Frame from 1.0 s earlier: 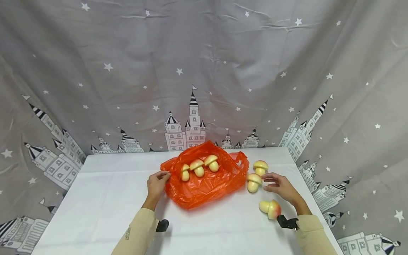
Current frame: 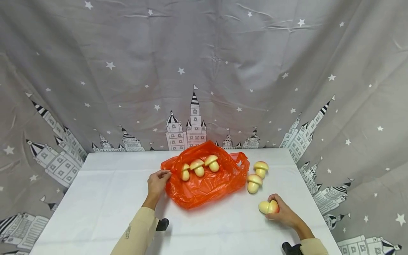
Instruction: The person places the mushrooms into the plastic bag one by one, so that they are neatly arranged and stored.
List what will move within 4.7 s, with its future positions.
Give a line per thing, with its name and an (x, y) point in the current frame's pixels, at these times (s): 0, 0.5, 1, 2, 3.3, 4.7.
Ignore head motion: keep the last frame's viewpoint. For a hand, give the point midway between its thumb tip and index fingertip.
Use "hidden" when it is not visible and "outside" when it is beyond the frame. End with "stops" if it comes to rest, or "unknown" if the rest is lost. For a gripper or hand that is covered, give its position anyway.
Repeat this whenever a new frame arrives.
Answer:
yellow mushroom with red-tinged cap: (269, 207) (269, 206) (269, 204) (270, 201) (261, 181) (241, 166)
right hand: (259, 207) (261, 205) (259, 199) (263, 195) (254, 175) (235, 160)

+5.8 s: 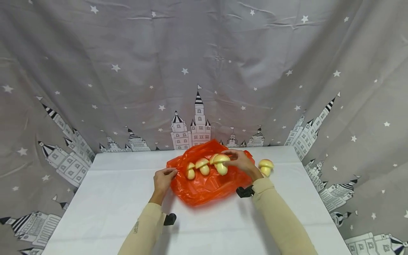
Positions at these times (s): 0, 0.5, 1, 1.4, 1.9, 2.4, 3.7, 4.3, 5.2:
yellow mushroom with red-tinged cap: (221, 163) (214, 168) (207, 175) (203, 176) (198, 182) (196, 184) stops
right hand: (214, 158) (205, 163) (198, 170) (193, 173) (189, 177) (187, 181) (216, 157) (238, 157) (248, 174)

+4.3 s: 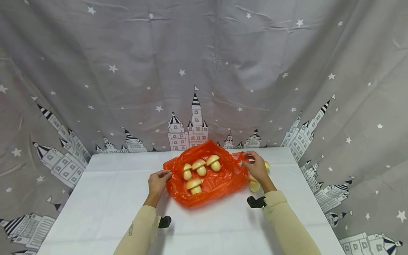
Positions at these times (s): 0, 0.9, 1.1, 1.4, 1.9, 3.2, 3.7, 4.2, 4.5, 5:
yellow mushroom with pink-tinged cap: (254, 184) (254, 184) (254, 183) (254, 184) (253, 184) (256, 180) (255, 176) (250, 175) (246, 174) (239, 169)
right hand: (234, 158) (245, 175) (246, 178) (246, 179) (245, 180) (250, 175) (250, 171) (243, 170) (239, 169) (232, 164)

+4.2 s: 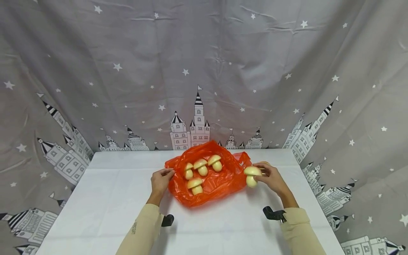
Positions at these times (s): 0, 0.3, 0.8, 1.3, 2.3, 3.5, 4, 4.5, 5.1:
yellow mushroom with pink-tinged cap: (252, 175) (248, 174) (241, 169) (232, 166) (214, 171) (209, 180) stops
right hand: (245, 170) (240, 169) (234, 164) (225, 162) (207, 167) (201, 175) (200, 177) (205, 171) (227, 155)

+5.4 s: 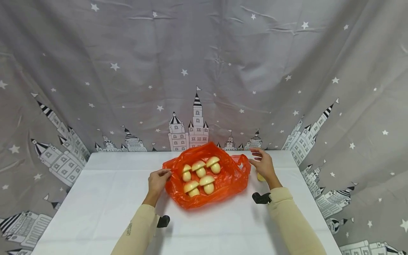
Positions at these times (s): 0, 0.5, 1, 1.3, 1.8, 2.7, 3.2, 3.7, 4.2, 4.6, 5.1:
pale yellow mushroom: (261, 175) (261, 175) (262, 172) (263, 172) (262, 174) (263, 162) (262, 156) (257, 155) (249, 155) (241, 157) (233, 161)
right hand: (241, 154) (253, 160) (256, 167) (255, 168) (255, 169) (256, 157) (256, 152) (250, 151) (241, 151) (234, 153) (226, 157)

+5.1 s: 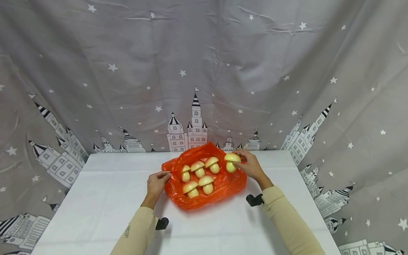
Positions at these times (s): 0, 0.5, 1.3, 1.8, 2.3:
pale yellow mushroom: (232, 161) (226, 166) (221, 174) (220, 176) (219, 177)
right hand: (225, 157) (218, 162) (212, 170) (212, 173) (211, 175)

